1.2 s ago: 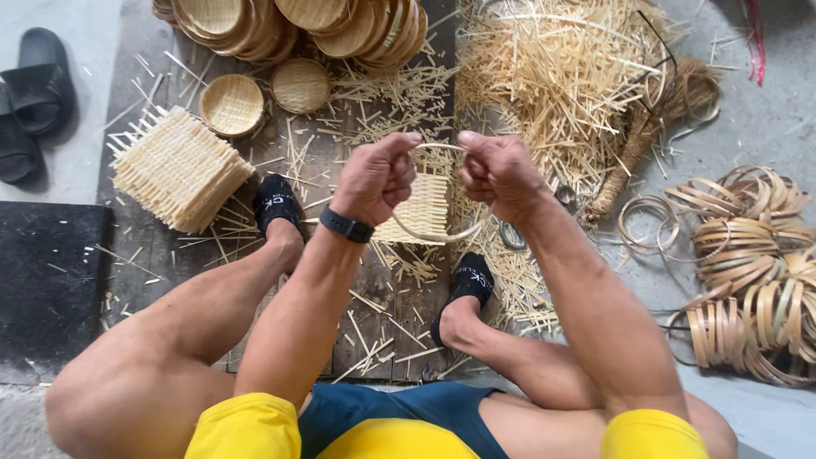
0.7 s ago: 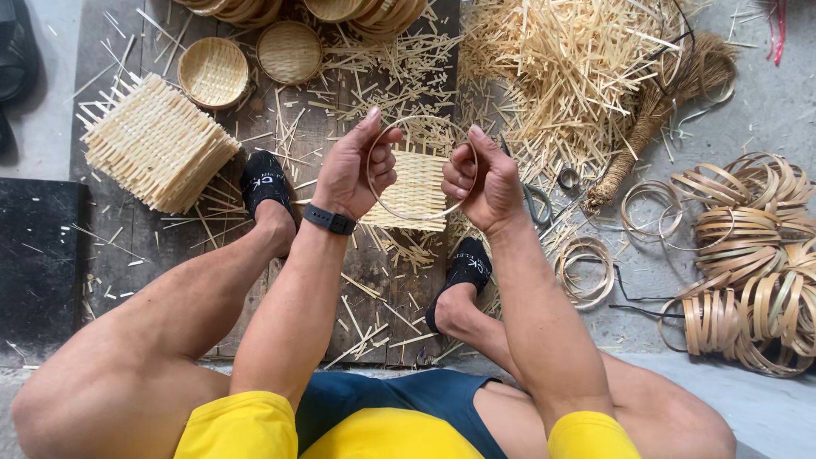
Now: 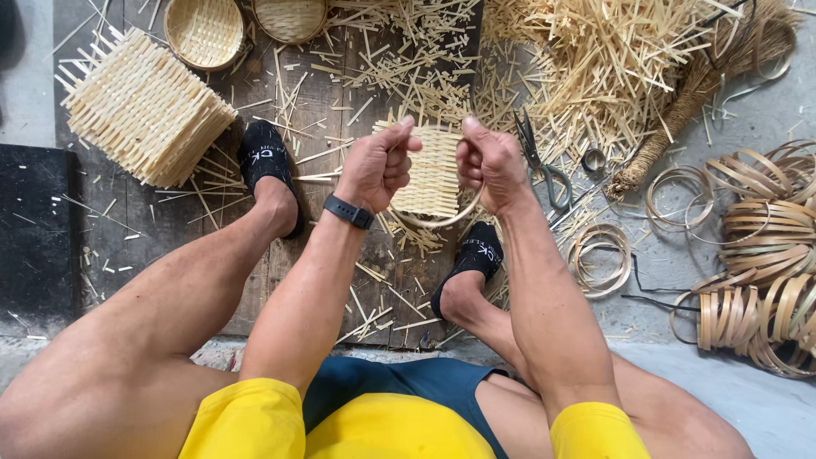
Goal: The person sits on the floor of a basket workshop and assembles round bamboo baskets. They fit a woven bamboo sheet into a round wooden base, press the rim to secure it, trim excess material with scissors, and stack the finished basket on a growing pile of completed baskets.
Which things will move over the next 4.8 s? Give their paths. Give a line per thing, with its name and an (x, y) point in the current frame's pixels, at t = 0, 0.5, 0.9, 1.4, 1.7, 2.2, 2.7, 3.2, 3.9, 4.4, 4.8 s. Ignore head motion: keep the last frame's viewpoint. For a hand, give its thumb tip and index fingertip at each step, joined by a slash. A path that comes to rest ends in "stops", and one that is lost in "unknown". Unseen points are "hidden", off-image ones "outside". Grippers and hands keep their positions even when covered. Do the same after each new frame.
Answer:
thin bamboo ring: (435, 177) (416, 174) (414, 173) (414, 174) (413, 173) (414, 174) (419, 174) (421, 173) hidden hidden hidden
left hand: (401, 115)/(407, 143) (385, 156)/(382, 150) (384, 162)/(378, 157) (381, 159)/(374, 156) (386, 156)/(379, 152) (387, 159)/(380, 156) (430, 132)/(429, 130) (427, 130)/(424, 133) (414, 109)/(403, 90) (398, 110)/(392, 123) (386, 136)/(385, 136)
right hand: (472, 122)/(469, 155) (448, 164)/(453, 157) (449, 168)/(451, 162) (441, 171)/(448, 166) (440, 169)/(447, 163) (441, 171)/(446, 163) (401, 193)/(399, 210) (435, 144)/(444, 147) (412, 96)/(414, 107) (397, 112)/(409, 117) (391, 130)/(401, 127)

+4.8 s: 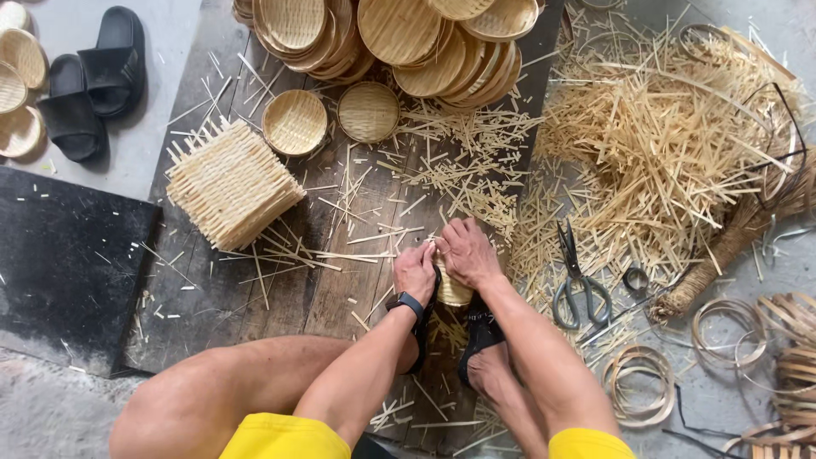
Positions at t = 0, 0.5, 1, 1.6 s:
left hand: (431, 245)/(429, 243) (429, 245)/(426, 252) (438, 265)/(434, 251) (444, 306)/(444, 292)
right hand: (437, 240)/(446, 238) (432, 237)/(443, 243) (511, 218)/(518, 223) (568, 319)/(595, 306)

